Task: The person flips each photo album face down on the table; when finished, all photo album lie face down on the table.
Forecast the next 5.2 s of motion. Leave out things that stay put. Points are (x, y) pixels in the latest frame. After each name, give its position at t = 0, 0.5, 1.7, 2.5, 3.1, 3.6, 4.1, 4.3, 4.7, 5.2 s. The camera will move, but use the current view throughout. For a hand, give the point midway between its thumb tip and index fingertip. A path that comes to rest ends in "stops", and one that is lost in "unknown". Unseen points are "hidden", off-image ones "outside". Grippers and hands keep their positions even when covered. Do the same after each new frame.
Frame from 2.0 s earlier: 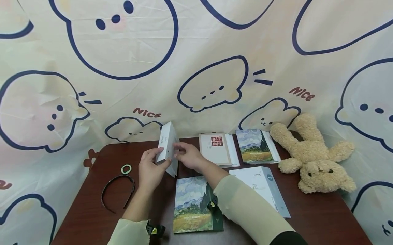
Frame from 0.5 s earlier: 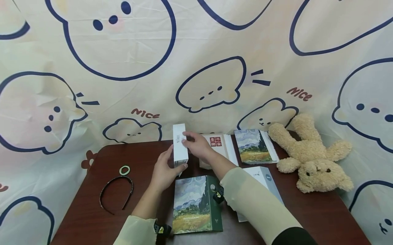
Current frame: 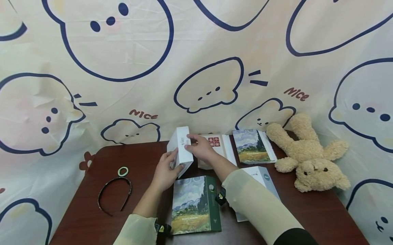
white photo album: (181, 150) (178, 151) (168, 155) (166, 156) stops
left hand: (177, 156) (177, 159) (172, 165) (171, 164) (177, 161) (186, 154) (191, 153) (193, 153) (196, 154) (197, 154)
right hand: (182, 140) (183, 146) (182, 154) (184, 153) (191, 150) (200, 148) (208, 148) (211, 148) (215, 149) (217, 150)

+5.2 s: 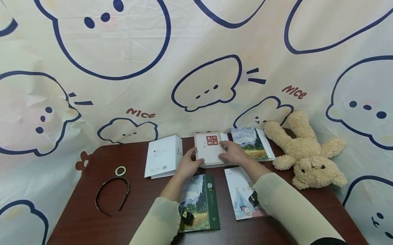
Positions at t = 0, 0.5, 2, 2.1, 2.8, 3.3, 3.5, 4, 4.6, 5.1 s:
beige photo album with red characters: (212, 149) (211, 149) (203, 148) (203, 148) (201, 147) (197, 146) stops
left hand: (195, 153) (196, 153) (187, 151) (186, 151) (187, 149) (187, 148) (188, 147) (189, 146) (192, 146) (194, 146)
right hand: (215, 149) (216, 151) (206, 152) (206, 152) (203, 152) (199, 152) (197, 152) (194, 152) (194, 148) (193, 137)

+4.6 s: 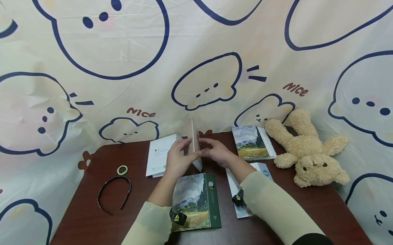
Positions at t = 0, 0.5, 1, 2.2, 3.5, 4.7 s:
beige photo album with red characters: (195, 144) (196, 144) (198, 143) (206, 141) (210, 145) (206, 148)
left hand: (192, 145) (194, 145) (196, 145) (203, 151) (205, 159) (197, 160)
right hand: (195, 147) (193, 136) (195, 130) (203, 132) (216, 137) (216, 145)

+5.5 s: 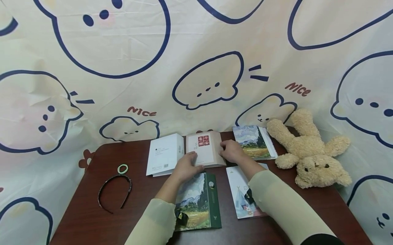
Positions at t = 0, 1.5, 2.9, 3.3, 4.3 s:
small photo album with wheat field painting: (255, 143) (255, 143) (253, 143) (252, 143) (242, 143)
left hand: (196, 160) (225, 152) (237, 151) (238, 152) (231, 151)
right hand: (216, 148) (232, 148) (258, 146) (258, 148) (249, 149)

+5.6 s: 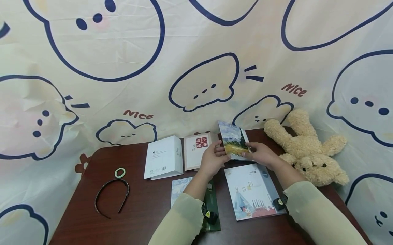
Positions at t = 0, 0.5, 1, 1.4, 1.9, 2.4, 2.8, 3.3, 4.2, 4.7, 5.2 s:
small photo album with wheat field painting: (235, 142) (234, 141) (232, 139) (231, 138) (230, 137) (229, 137) (230, 137) (232, 136) (239, 138) (241, 139) (243, 141)
left hand: (222, 148) (222, 147) (223, 145) (224, 144) (226, 142) (226, 143) (226, 142) (229, 147) (235, 157) (235, 161) (236, 162)
right hand: (240, 148) (238, 148) (236, 148) (234, 149) (232, 149) (230, 147) (230, 140) (234, 132) (243, 133) (247, 135) (253, 137)

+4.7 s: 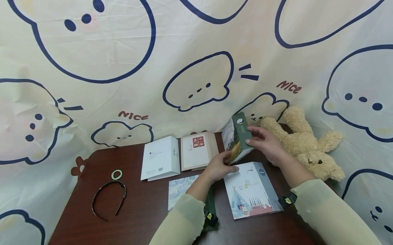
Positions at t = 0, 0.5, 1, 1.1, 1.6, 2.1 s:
right hand: (243, 134) (249, 136) (254, 138) (254, 139) (254, 142) (253, 145)

